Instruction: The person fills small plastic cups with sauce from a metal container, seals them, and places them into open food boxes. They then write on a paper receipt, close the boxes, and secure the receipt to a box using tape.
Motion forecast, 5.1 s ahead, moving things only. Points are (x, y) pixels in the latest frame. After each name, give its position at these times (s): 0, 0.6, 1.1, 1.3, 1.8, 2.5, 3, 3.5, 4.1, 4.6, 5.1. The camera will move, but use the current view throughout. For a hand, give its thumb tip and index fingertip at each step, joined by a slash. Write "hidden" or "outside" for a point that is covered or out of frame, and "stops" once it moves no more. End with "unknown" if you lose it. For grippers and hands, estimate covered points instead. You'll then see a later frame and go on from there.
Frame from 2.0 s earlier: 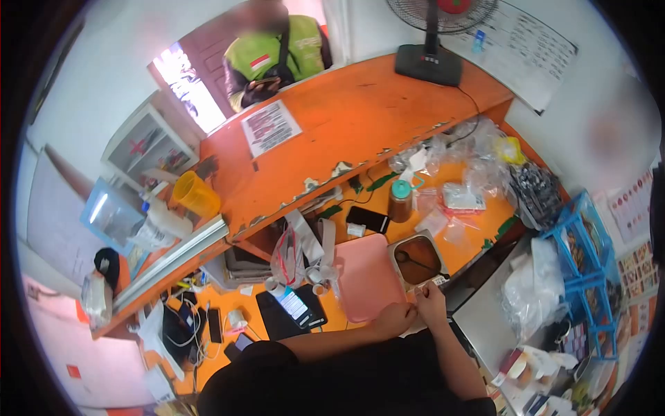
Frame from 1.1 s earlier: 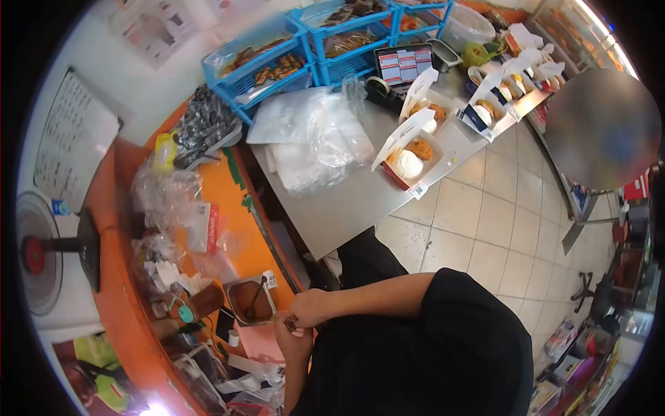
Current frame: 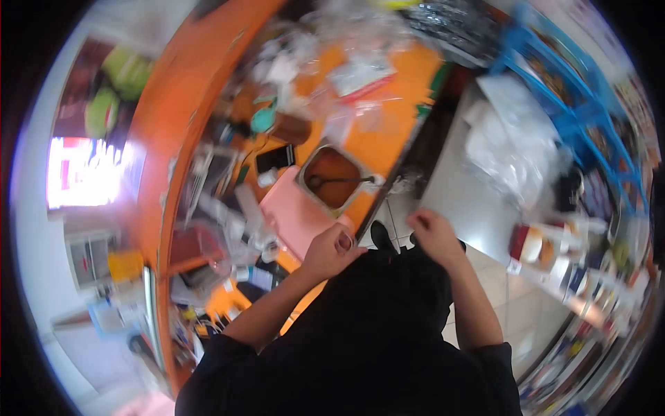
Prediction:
black ladle: (337, 180) (333, 178) (345, 172) (340, 180) (355, 183) (348, 180) (339, 171) (326, 173) (346, 180) (341, 185) (332, 173)
small clear plastic sauce bag: (344, 243) (275, 245) (286, 232) (282, 234) (284, 222) (300, 207) (314, 186) (308, 179) (296, 187) (293, 197) (309, 187)
left hand: (363, 250)/(347, 239) (292, 243)/(278, 237) (296, 233)/(284, 224) (292, 236)/(282, 227) (294, 225)/(283, 214) (312, 208)/(298, 195) (325, 188)/(310, 174) (319, 182)/(302, 168) (307, 190)/(287, 177) (306, 199)/(286, 187) (321, 189)/(302, 176)
right hand: (409, 217)/(412, 219) (335, 176)/(339, 170) (350, 170)/(353, 167) (343, 178)/(347, 176) (359, 188)/(369, 193) (358, 191)/(361, 198) (350, 186)/(353, 186) (339, 185)/(339, 178) (356, 186)/(361, 183) (353, 191)/(354, 192) (347, 187)/(347, 184)

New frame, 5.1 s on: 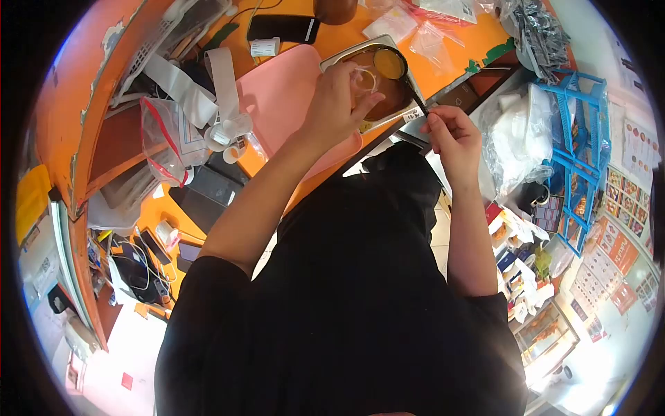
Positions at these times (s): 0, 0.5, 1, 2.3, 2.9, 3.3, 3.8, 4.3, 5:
black ladle: (408, 85) (401, 90) (390, 93) hidden hidden (372, 73) stops
small clear plastic sauce bag: (363, 83) (364, 80) (357, 75) (315, 98) (333, 124) (353, 117) (398, 145) (423, 162) (501, 266)
left hand: (380, 95)/(359, 66) (382, 90)/(356, 61) (379, 87)/(351, 59) (266, 108)/(276, 99) (303, 122)/(303, 113) (339, 115)/(336, 108) (299, 127)/(308, 125) (404, 150)/(413, 134) (422, 142)/(424, 138)
right hand: (429, 114)/(427, 110) (430, 118)/(434, 111) (414, 109)/(418, 104) (346, 94)/(346, 82) (339, 114)/(338, 106) (359, 114)/(361, 105) (382, 124)/(385, 103) (446, 181)/(446, 173) (506, 279)/(503, 275)

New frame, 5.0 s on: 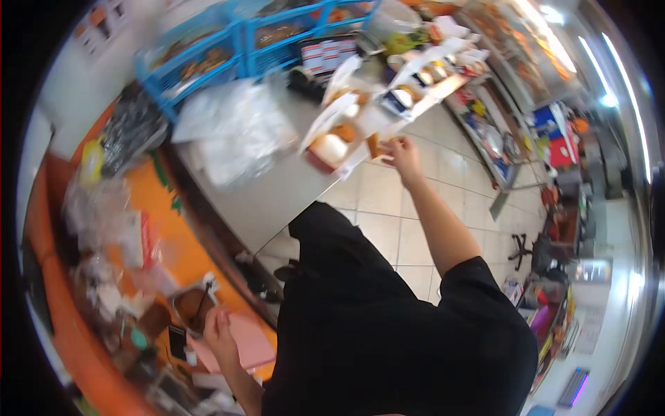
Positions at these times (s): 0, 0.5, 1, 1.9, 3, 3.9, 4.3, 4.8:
small clear plastic sauce bag: (375, 146) (464, 121) (488, 70) hidden hidden hidden hidden hidden
left hand: (221, 310)/(220, 301) (265, 251)/(261, 243) (367, 219)/(365, 218) (273, 331)/(268, 330) (334, 270)/(329, 272) (343, 266)/(340, 267) (333, 268)/(326, 269) (300, 308)/(293, 305)
right hand: (393, 137)/(390, 138) (471, 116)/(470, 117) (495, 67)/(492, 68) (381, 76)/(369, 73) (345, 40)/(336, 32) (345, 43)/(336, 32) (344, 41)/(335, 29) (362, 32)/(358, 22)

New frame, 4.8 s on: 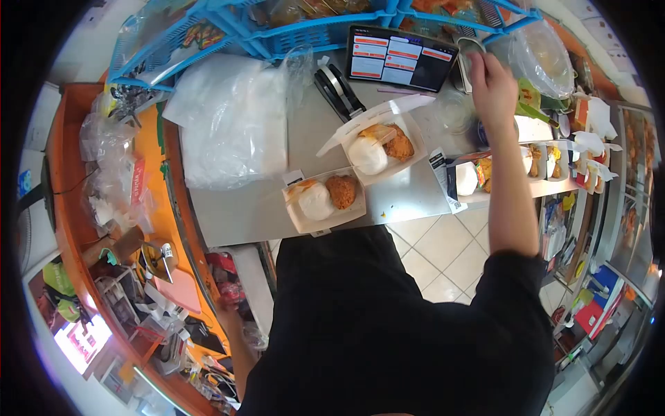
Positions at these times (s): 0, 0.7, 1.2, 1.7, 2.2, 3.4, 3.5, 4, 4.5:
small clear plastic sauce bag: hidden hidden hidden hidden (144, 183) (162, 301) (165, 299) (164, 307) (162, 313)
left hand: (228, 301)/(225, 293) (152, 297)/(146, 290) (134, 250)/(134, 246) (137, 207)/(140, 205) (153, 191)/(153, 190) (160, 296)/(163, 296) (162, 295)/(166, 295) (162, 306)/(166, 304) (157, 312)/(163, 309)
right hand: (459, 61)/(461, 38) (198, 301)/(191, 290) (193, 309)/(187, 299) (215, 313)/(214, 303) (186, 293)/(183, 284) (164, 310)/(165, 301) (165, 306)/(169, 299) (163, 314)/(168, 307) (158, 315)/(164, 310)

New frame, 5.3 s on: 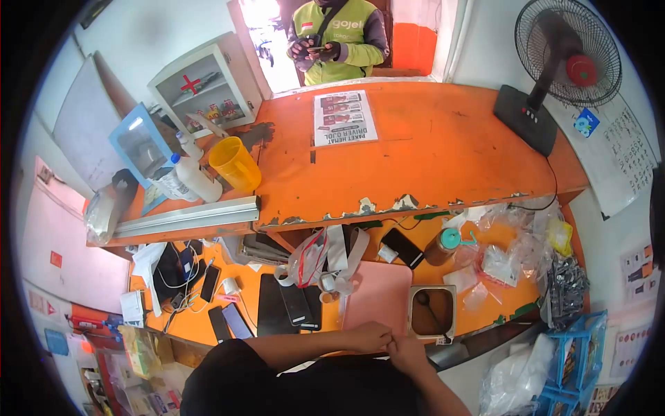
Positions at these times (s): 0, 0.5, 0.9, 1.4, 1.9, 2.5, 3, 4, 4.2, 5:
black ladle: (432, 312) (432, 312) (432, 312) (432, 312) (431, 311) (435, 316) (444, 314) (462, 324) (462, 323) (431, 324)
small clear plastic sauce bag: (394, 341) (399, 350) (406, 339) (416, 322) (381, 314) (383, 310) (394, 313) (445, 313) (444, 313) (398, 281)
left hand: (389, 335)/(383, 337) (398, 351)/(390, 352) (416, 357)/(409, 352) (414, 331)/(423, 308) (389, 329)/(390, 307) (387, 323)/(388, 300) (398, 323)/(401, 301) (452, 323)/(452, 297) (453, 322)/(452, 296) (407, 288)/(404, 269)
right hand: (389, 340)/(391, 343) (402, 345)/(408, 346) (429, 319)/(431, 323) (416, 320)/(408, 323) (439, 321)/(445, 317) (442, 322)/(443, 325) (449, 327)/(443, 328) (471, 340)/(473, 336) (471, 338)/(475, 334) (440, 332)/(442, 333)

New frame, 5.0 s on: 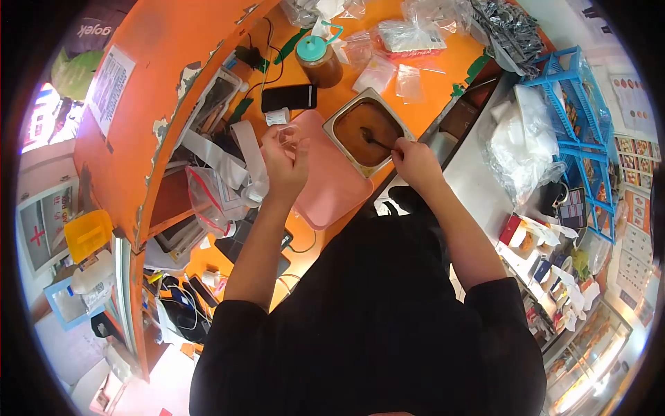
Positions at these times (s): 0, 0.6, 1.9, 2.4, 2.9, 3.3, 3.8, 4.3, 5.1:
black ladle: (380, 145) (385, 136) (402, 121) (388, 135) hidden hidden hidden hidden hidden
small clear plastic sauce bag: (290, 139) (339, 144) (361, 121) (367, 131) (376, 135) (375, 145) (378, 135) (388, 140) (479, 180)
left hand: (307, 137)/(285, 122) (354, 147)/(333, 130) (371, 129)/(349, 115) (378, 138)/(358, 126) (383, 139)/(363, 123) (366, 138)/(364, 135) (374, 139)/(373, 136) (369, 139)/(368, 136) (475, 170)/(473, 170)
right hand: (396, 148)/(399, 146) (407, 149)/(405, 150) (431, 142)/(432, 136) (395, 133)/(397, 123) (379, 125)/(379, 120) (383, 137)/(382, 129) (385, 136)/(386, 129) (407, 143)/(410, 137) (560, 413)/(558, 390)

